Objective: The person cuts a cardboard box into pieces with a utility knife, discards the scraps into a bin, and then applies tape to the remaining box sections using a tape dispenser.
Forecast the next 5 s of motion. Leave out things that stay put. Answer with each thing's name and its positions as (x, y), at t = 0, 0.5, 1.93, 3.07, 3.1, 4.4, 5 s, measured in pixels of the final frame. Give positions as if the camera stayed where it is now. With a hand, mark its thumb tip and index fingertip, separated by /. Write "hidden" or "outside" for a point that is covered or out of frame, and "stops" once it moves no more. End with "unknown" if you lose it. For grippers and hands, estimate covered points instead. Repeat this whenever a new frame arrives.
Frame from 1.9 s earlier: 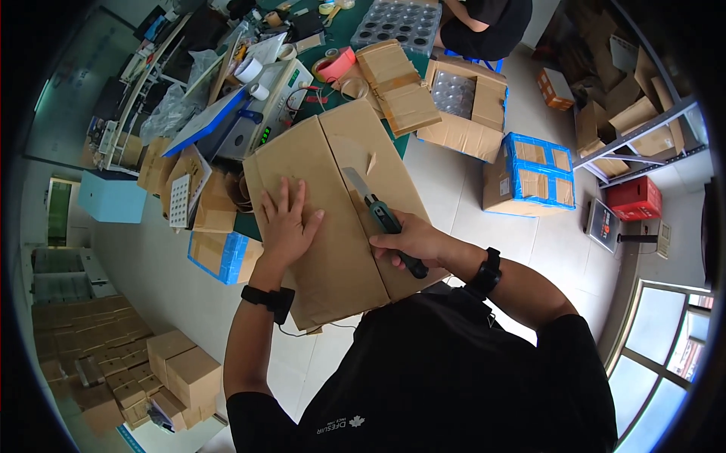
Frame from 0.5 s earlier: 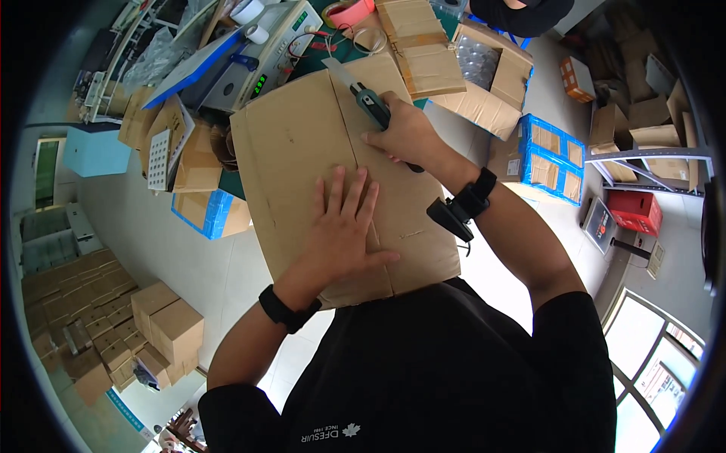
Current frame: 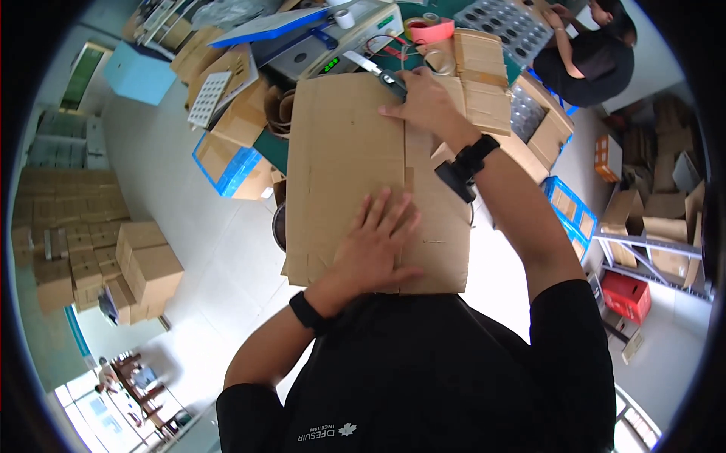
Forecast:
large brown cardboard box: (377, 187) (376, 191) (382, 167) (389, 185) (389, 186) (389, 193) (389, 193)
green and black utility knife: (389, 79) (382, 74) (450, 61) (460, 87) (459, 87) (453, 112) (451, 114)
left hand: (419, 273)/(415, 212) (395, 295)/(407, 261) (221, 187)/(204, 229) (282, 189)/(278, 213) (283, 189)/(278, 213) (281, 186)/(279, 214) (275, 185)/(279, 212)
right hand: (382, 110)/(402, 73) (373, 101)/(404, 82) (457, 65)/(444, 59) (460, 86)/(462, 86) (458, 87)/(460, 86) (453, 107)/(466, 101) (455, 111)/(468, 106)

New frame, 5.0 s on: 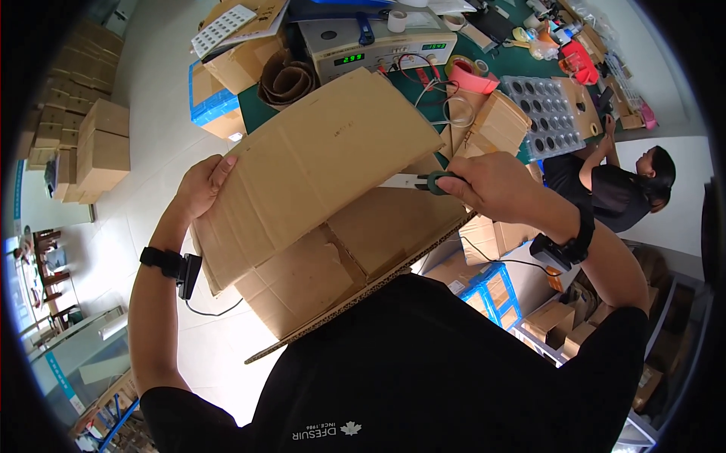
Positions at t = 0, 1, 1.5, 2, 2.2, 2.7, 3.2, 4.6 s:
large brown cardboard box: (335, 215) (331, 214) (328, 215) (320, 219) stops
green and black utility knife: (434, 182) (399, 198) (369, 205) (345, 223) (352, 231) (308, 247) (305, 261) (289, 276)
left hand: (232, 155)/(226, 179) (235, 151)/(232, 176) (237, 148)/(239, 166) (239, 148)/(242, 161) (240, 149)/(242, 165) (243, 146)/(244, 165) (244, 146)/(243, 166) (251, 145)/(249, 160)
right hand: (439, 184)/(457, 183) (402, 200)/(431, 197) (369, 208)/(399, 202) (348, 225)/(382, 217) (347, 233)/(381, 225) (318, 249)/(348, 243) (305, 263)/(335, 255) (283, 280)/(314, 273)

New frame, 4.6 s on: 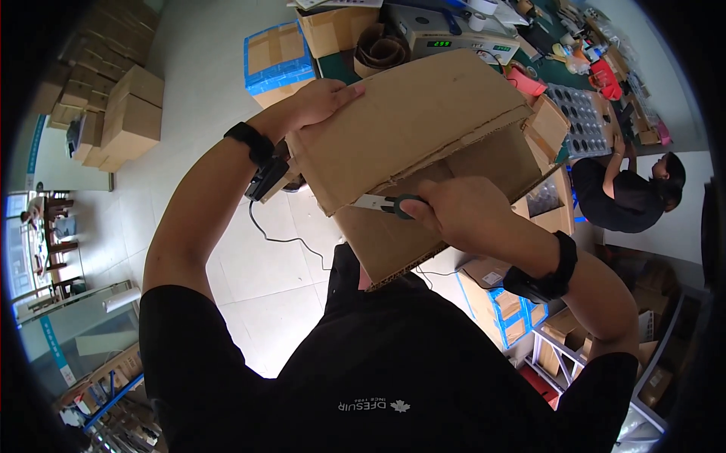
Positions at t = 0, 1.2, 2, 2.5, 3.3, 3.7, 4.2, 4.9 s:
large brown cardboard box: (420, 170) (422, 169) (422, 169) (422, 169) (422, 169) (422, 169) (419, 155) (413, 153)
green and black utility knife: (405, 206) (539, 249) (514, 278) (507, 327) (502, 329) (496, 307) (495, 170) (499, 146)
long cardboard flap piece: hidden (196, 106) (248, 180) (256, 179) (271, 180) stops
left hand: (365, 87)/(348, 107) (199, 160)/(203, 146) (249, 226)/(257, 214) (255, 194)/(256, 186) (280, 256)/(275, 252) (268, 163)/(275, 149) (367, 172)/(384, 145) (425, 191)/(425, 146)
right hand: (404, 206)/(427, 208) (547, 240)/(532, 211) (529, 260)/(520, 237) (528, 304)/(522, 279) (513, 318)/(508, 293) (507, 291)/(512, 269) (478, 183)/(504, 157) (481, 164)/(498, 137)

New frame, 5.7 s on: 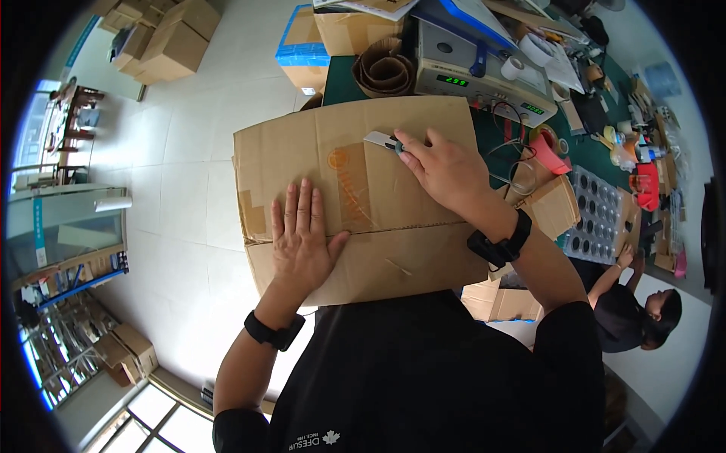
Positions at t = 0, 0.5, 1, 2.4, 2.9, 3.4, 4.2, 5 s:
large brown cardboard box: (361, 198) (360, 198) hidden (363, 201) (366, 196) (376, 195) (360, 194) (379, 187)
green and black utility knife: (397, 146) (395, 156) (399, 150) (430, 221) (411, 165) (487, 174) hidden hidden
right hand: (406, 157)/(400, 136) (405, 166)/(397, 147) (408, 161)/(404, 140) (454, 226)/(434, 201) (425, 180)/(414, 146) (484, 189)/(488, 165) (432, 202)/(428, 164) (500, 165)/(514, 140)

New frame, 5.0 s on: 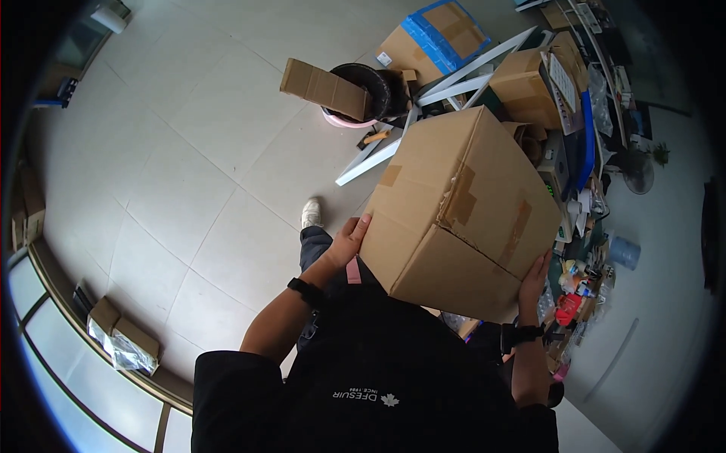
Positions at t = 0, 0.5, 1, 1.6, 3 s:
large brown cardboard box: (459, 215) (453, 210) (473, 224) (490, 229) (538, 256)
red tape dispenser with tape: (543, 259) (543, 259) (543, 259) (536, 247) (534, 281)
small clear tape roll: (548, 257) (548, 257) (548, 257) (548, 257) (432, 188)
left hand: (367, 214)/(370, 223) (364, 170)/(357, 159) (481, 277)/(500, 246) (473, 270)/(488, 234) (543, 271)/(539, 232)
right hand: (540, 259)/(550, 249) (523, 272)/(533, 270) (509, 270)/(514, 264) (531, 241)/(525, 241) (507, 276)/(515, 253)

